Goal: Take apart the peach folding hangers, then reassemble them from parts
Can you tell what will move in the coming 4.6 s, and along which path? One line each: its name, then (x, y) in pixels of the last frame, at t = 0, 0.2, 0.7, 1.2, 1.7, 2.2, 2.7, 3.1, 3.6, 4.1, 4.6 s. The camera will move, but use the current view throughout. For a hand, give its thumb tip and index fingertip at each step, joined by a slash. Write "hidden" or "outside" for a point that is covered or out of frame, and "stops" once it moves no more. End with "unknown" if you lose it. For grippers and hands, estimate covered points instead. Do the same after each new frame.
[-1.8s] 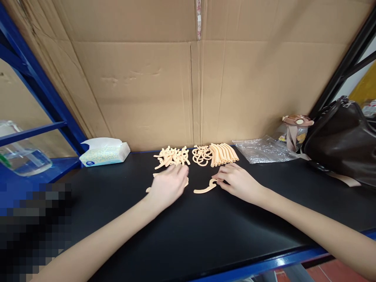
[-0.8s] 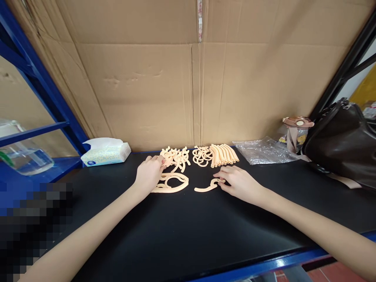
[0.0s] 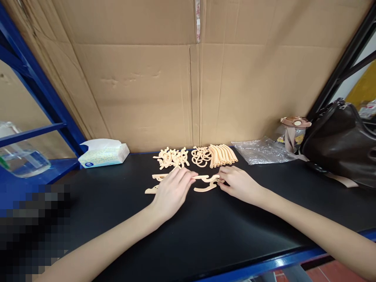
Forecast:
small curved peach hanger clip: (205, 178) (208, 182) (207, 180) (207, 181) (208, 178) (209, 178) (211, 181) (212, 183) (212, 183) (211, 180) (212, 179)
left hand: (193, 179)/(194, 176) (196, 183)/(197, 184) (195, 182)/(194, 186) (196, 184)/(195, 187) (197, 187)/(199, 189) (198, 186)/(199, 184) (202, 192)/(203, 191) (203, 198)/(207, 194) (199, 194)/(207, 192) (202, 197)/(206, 189) (203, 198)/(207, 189)
right hand: (220, 180)/(217, 181) (220, 181)/(214, 180) (216, 179)/(210, 171) (218, 175)/(210, 181) (216, 174)/(212, 172) (218, 176)/(216, 171) (220, 181)/(222, 183) stops

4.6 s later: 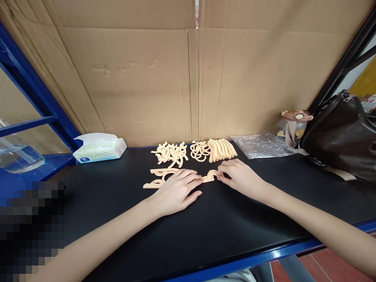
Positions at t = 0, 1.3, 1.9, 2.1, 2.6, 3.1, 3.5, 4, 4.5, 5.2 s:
long peach hanger arm: hidden hidden hidden hidden hidden (221, 151) (221, 153) (218, 189) (217, 193) (215, 194)
long peach hanger arm: hidden hidden hidden hidden hidden (223, 150) (224, 150) (216, 185) (217, 189) (215, 190)
left hand: (201, 192)/(206, 183) (203, 198)/(211, 190) (208, 214)/(214, 205) (207, 214)/(213, 204) (207, 214)/(213, 205) (206, 213)/(213, 205) (206, 209)/(212, 202) (204, 191)/(196, 184) (200, 196)/(195, 196) (201, 200)/(192, 198)
right hand: (219, 175)/(221, 179) (216, 173)/(213, 174) (217, 153)/(215, 145) (215, 147)/(215, 140) (211, 144)/(213, 139) (209, 142)/(215, 144) (215, 142)/(214, 141) (213, 187)/(210, 185) (213, 200)/(206, 191) (221, 198)/(222, 193)

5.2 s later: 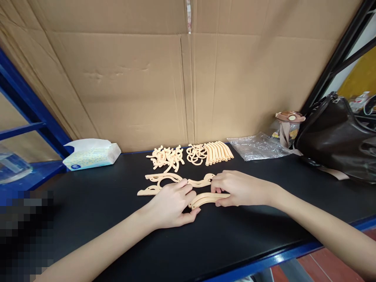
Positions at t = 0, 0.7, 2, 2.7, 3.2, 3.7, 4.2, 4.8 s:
right hand: (218, 204)/(219, 199) (213, 202)/(219, 197) (203, 172)/(199, 172) (204, 169)/(201, 173) stops

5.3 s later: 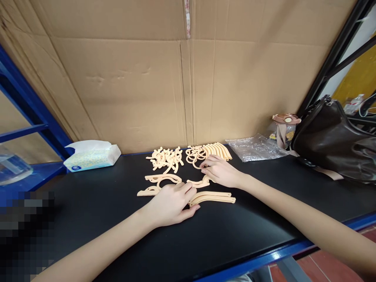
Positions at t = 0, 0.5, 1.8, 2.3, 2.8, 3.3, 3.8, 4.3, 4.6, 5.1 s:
long peach hanger arm: (212, 198) (212, 198) (212, 198) (212, 198) (212, 198) (212, 198) (212, 198) (212, 198) (213, 200) (216, 207)
peach hanger hook: (196, 166) (196, 163) (196, 174) (194, 182) (196, 180) (198, 183) (203, 174) (204, 170) stops
left hand: (196, 205)/(190, 201) (197, 205)/(189, 201) (198, 196)/(187, 186) (191, 185)/(186, 192) (192, 186)/(186, 192) (194, 196)/(191, 196) (195, 192)/(193, 193) (199, 203)/(191, 203) (199, 209)/(190, 208) (197, 196)/(190, 196)
right hand: (202, 171)/(202, 175) (203, 169)/(199, 169) (205, 169)/(197, 172) (200, 181)/(201, 184) (201, 180)/(198, 178) (205, 172)/(202, 172) (206, 179)/(200, 182) (204, 172)/(199, 175) stops

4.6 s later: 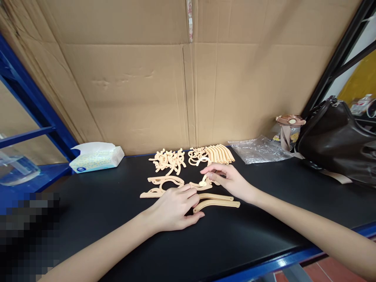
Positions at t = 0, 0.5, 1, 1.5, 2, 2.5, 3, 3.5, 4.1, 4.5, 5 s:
long peach hanger arm: (216, 203) (220, 210) (215, 214) (210, 227) (204, 226) (189, 225) (194, 200) (195, 191) (197, 194) (197, 195) (199, 199)
peach hanger hook: (207, 172) (206, 172) (204, 174) (202, 181) (203, 183) (204, 182) (206, 179) (206, 174) (205, 173) (205, 174) (202, 177)
left hand: (203, 212)/(193, 210) (200, 199)/(193, 199) (195, 190)/(196, 191) (195, 192)/(199, 191) (195, 197)/(201, 193) (201, 212)/(201, 194) (195, 203)/(205, 188) (197, 195)/(198, 189) (201, 198)/(200, 193) (200, 199)/(202, 193) (203, 202)/(205, 197)
right hand: (206, 174)/(201, 174) (206, 175)/(200, 176) (202, 187)/(203, 188) (199, 195)/(203, 198) (198, 194)/(203, 197) (200, 192)/(205, 196) (204, 187)/(209, 193) (205, 183)/(202, 184) (206, 179)/(202, 176) (207, 180)/(202, 178) (206, 185)/(202, 184)

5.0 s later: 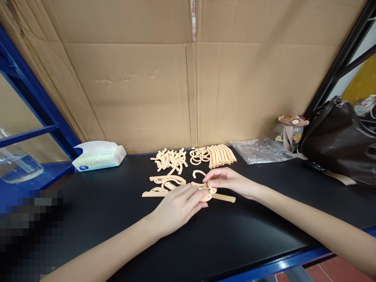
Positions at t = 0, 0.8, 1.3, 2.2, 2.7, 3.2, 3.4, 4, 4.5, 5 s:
long peach hanger arm: (201, 199) (188, 191) (189, 191) (187, 189) (187, 189) (188, 191) (188, 190) stops
left hand: (206, 202)/(208, 196) (202, 200)/(206, 194) (202, 198)/(207, 192) (199, 197)/(208, 192) (200, 199)/(209, 194) (200, 203)/(209, 198) (200, 200)/(209, 195) (199, 196)/(204, 190) (201, 197)/(207, 192) (200, 197)/(208, 192)
right hand: (209, 185)/(204, 184) (211, 181)/(210, 181) (210, 185)/(205, 182) (209, 187)/(208, 186) (210, 188)/(208, 189) (211, 191)/(208, 191) (211, 188)/(209, 189) (211, 182)/(208, 182) (211, 184)/(209, 184) (210, 187)/(208, 187)

